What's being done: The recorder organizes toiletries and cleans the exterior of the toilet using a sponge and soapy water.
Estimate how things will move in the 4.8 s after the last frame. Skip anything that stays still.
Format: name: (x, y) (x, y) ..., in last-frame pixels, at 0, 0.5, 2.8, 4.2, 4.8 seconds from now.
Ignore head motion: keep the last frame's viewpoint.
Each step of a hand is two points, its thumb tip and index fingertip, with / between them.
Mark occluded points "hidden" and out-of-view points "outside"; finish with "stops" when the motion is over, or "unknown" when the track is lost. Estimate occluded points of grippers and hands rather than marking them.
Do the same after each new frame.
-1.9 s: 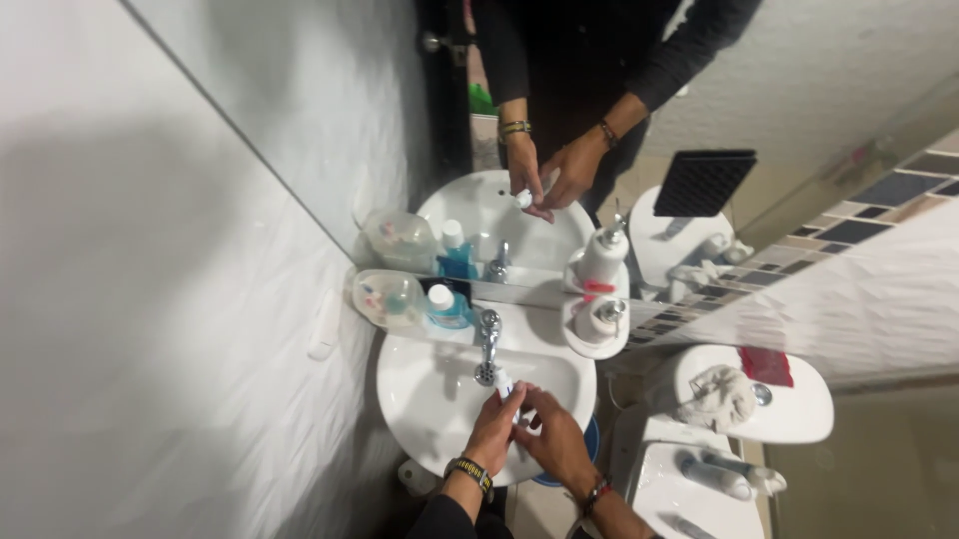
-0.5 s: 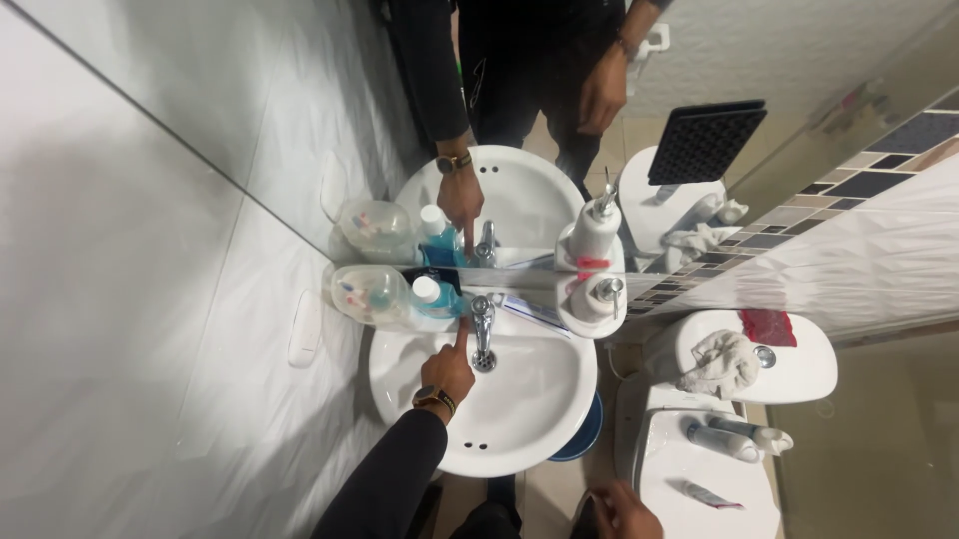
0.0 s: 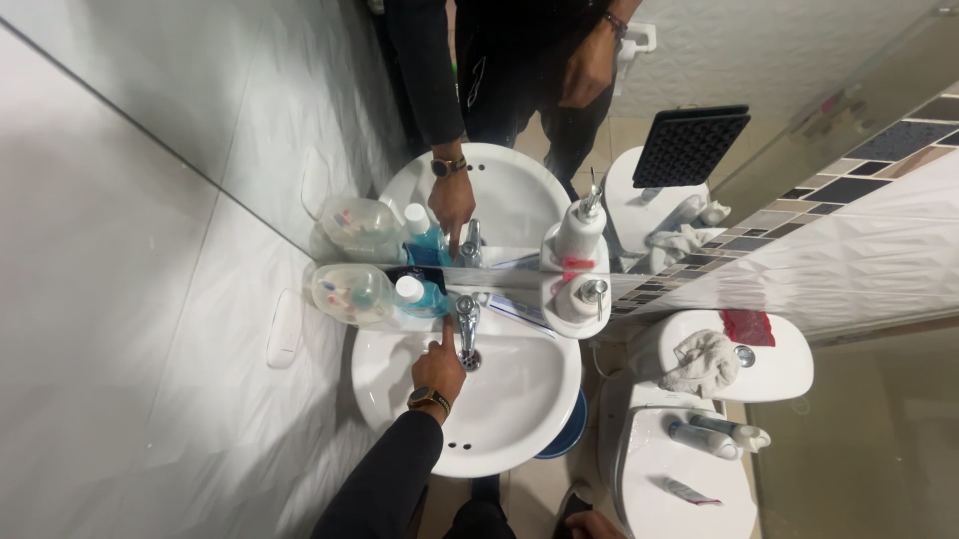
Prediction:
left hand: (454, 359)/(445, 312) (464, 413)/(456, 420) unknown
right hand: (578, 524)/(574, 520) (592, 509)/(589, 494) outside outside outside

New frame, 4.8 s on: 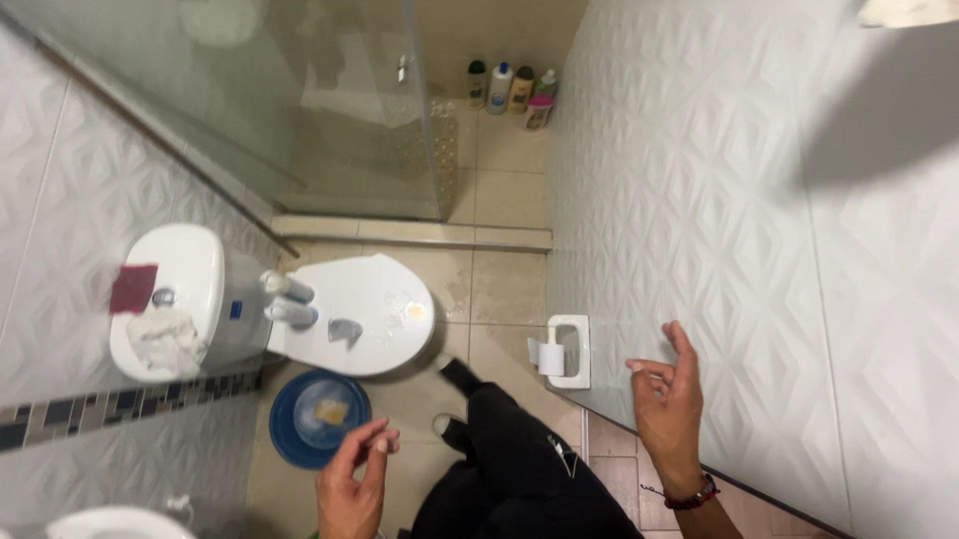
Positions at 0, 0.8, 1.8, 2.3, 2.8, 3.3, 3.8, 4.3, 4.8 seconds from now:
white and blue spray can: (292, 313) (292, 313) (292, 313) (292, 313) (292, 313) (292, 313) (286, 311) (293, 382) (336, 515)
white and teal spray can: (286, 286) (286, 286) (286, 286) (286, 286) (286, 286) (286, 286) (284, 286) (268, 327) (331, 473)
left hand: (382, 439)/(381, 420) (359, 489)/(345, 471) (361, 462)/(381, 460) outside (316, 446)/(335, 470) (395, 471)/(402, 483) (302, 310)/(260, 306) (303, 386)/(270, 394) (339, 512)/(319, 524)
right hand: (642, 369)/(675, 323) (451, 345)/(444, 319) (486, 396)/(485, 353) (357, 385)/(339, 357) (328, 277)/(314, 262) (294, 296)/(266, 288) (299, 289)/(277, 280) (285, 337)/(272, 311) (338, 481)/(328, 462)

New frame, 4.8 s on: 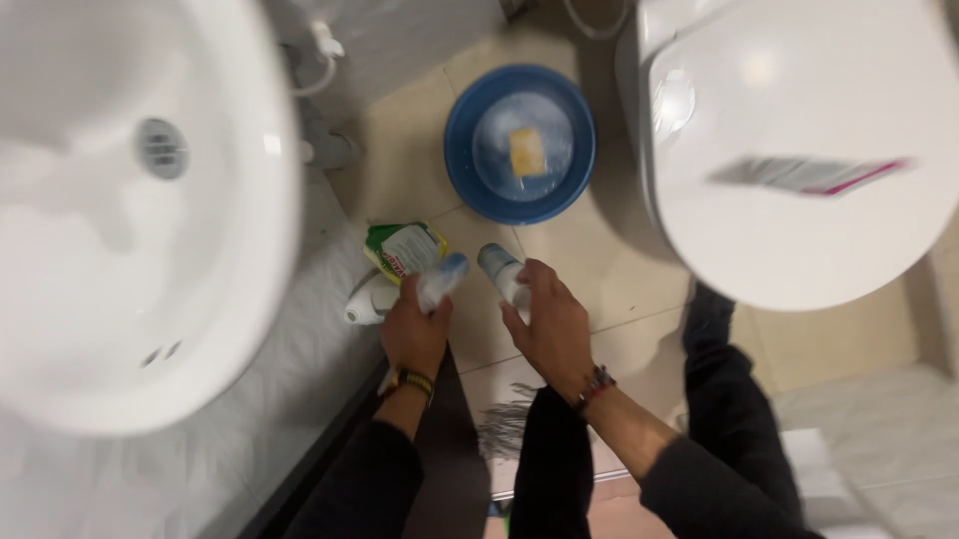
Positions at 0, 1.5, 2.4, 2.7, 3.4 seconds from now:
white and blue spray can: (439, 281) (433, 237) stops
white and teal spray can: (506, 277) (479, 247) stops
white and pink cream tube: (817, 175) (817, 175) (798, 414) outside hidden
left hand: (450, 298)/(420, 273) (562, 309)/(557, 271) (745, 537)/(728, 448) outside unknown
right hand: (506, 307)/(526, 269) (648, 324)/(675, 277) outside unknown

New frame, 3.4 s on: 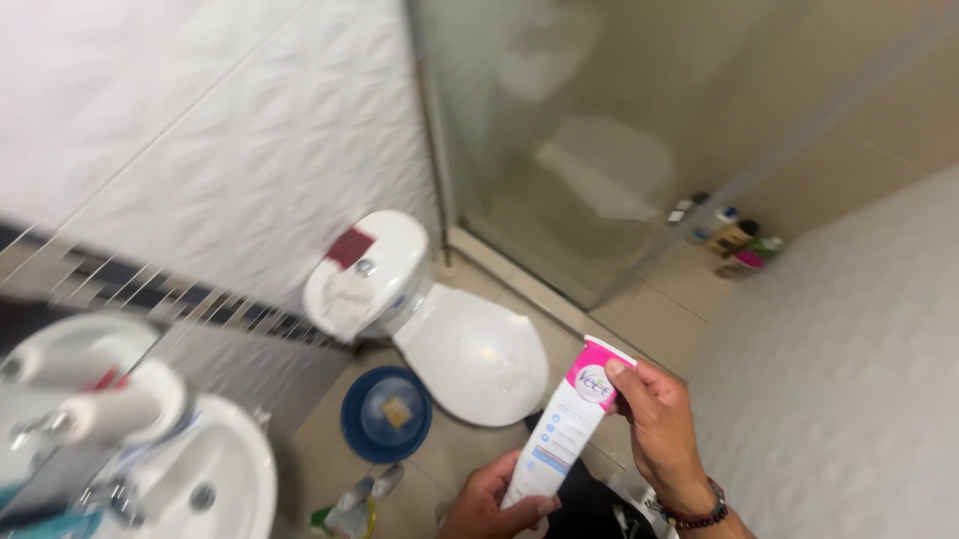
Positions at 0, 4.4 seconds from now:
white and pink cream tube: (566, 425) (741, 283)
right hand: (614, 366)/(595, 371) (727, 293)/(741, 293)

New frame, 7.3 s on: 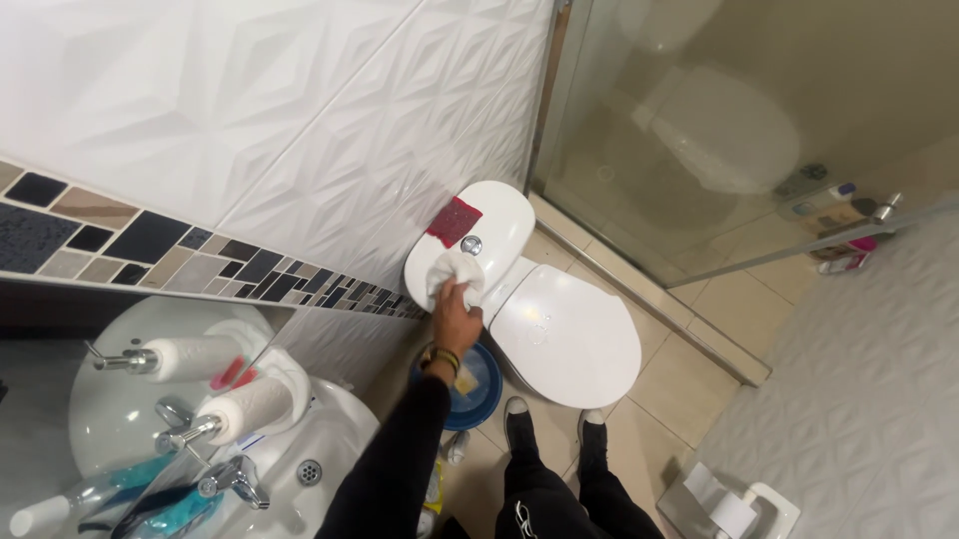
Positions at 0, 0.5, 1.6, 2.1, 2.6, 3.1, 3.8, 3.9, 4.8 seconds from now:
white cloth: (454, 277) (504, 485) outside outside outside hidden hidden hidden hidden
blue plastic basin: (462, 385) (462, 385) (462, 385) (462, 385) (462, 385) (462, 385) (446, 389) (445, 391) (601, 360)
yellow sponge: (466, 382) (466, 382) (466, 382) (466, 382) (466, 382) (466, 382) (451, 380) (450, 385) (607, 366)
left hand: (477, 312)/(467, 289) (469, 489)/(452, 455) (506, 518)/(498, 496) (556, 504)/(548, 489) (533, 500)/(505, 473) (483, 422)/(467, 405) (491, 455)/(491, 444) (494, 465)/(496, 455) (551, 484)/(554, 474)
right hand: (676, 487)/(682, 465) (524, 481)/(520, 457) (665, 440)/(655, 429) (645, 444)/(634, 441) (543, 431)/(542, 426) (507, 396)/(515, 387) (487, 410)/(489, 408) (488, 415)/(490, 413) (641, 399)/(644, 395)

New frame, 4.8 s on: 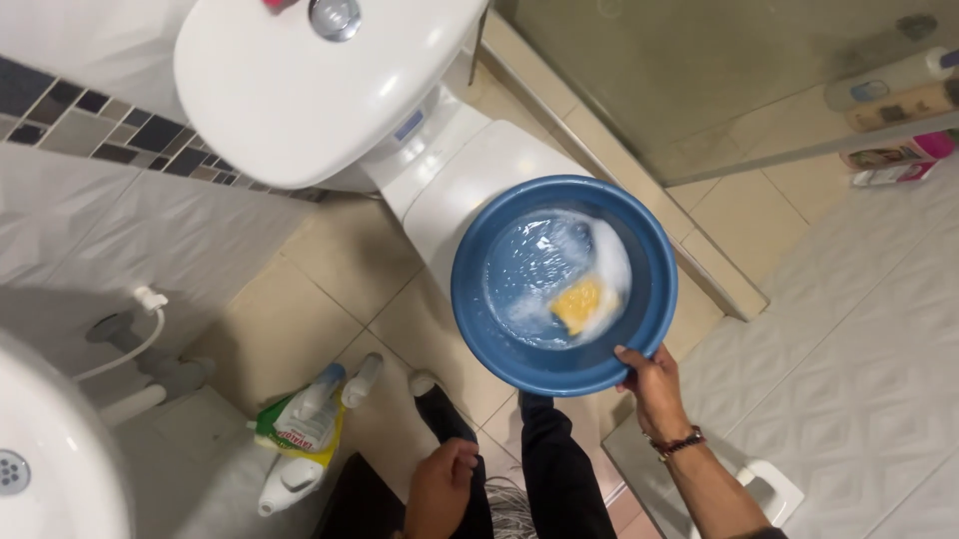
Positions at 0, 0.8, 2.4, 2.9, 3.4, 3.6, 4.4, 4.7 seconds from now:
blue plastic basin: (563, 284) (556, 262) (556, 262) (556, 262) (556, 262) (556, 262) (559, 254) (557, 238)
red scouring pad: (277, 4) (277, 4) (523, 289) (507, 277) (520, 246) (519, 239) (528, 235) (527, 192)
yellow sponge: (578, 304) (565, 232) stops
left hand: (465, 464)/(471, 450) (351, 148)/(344, 136) outside/(474, 527) unknown
right hand: (618, 349)/(622, 343) (613, 337)/(636, 313) (547, 294)/(538, 283) (521, 301)/(506, 287) (522, 289)/(505, 263) (524, 284)/(507, 258) (525, 277)/(513, 253) (529, 225)/(521, 202)

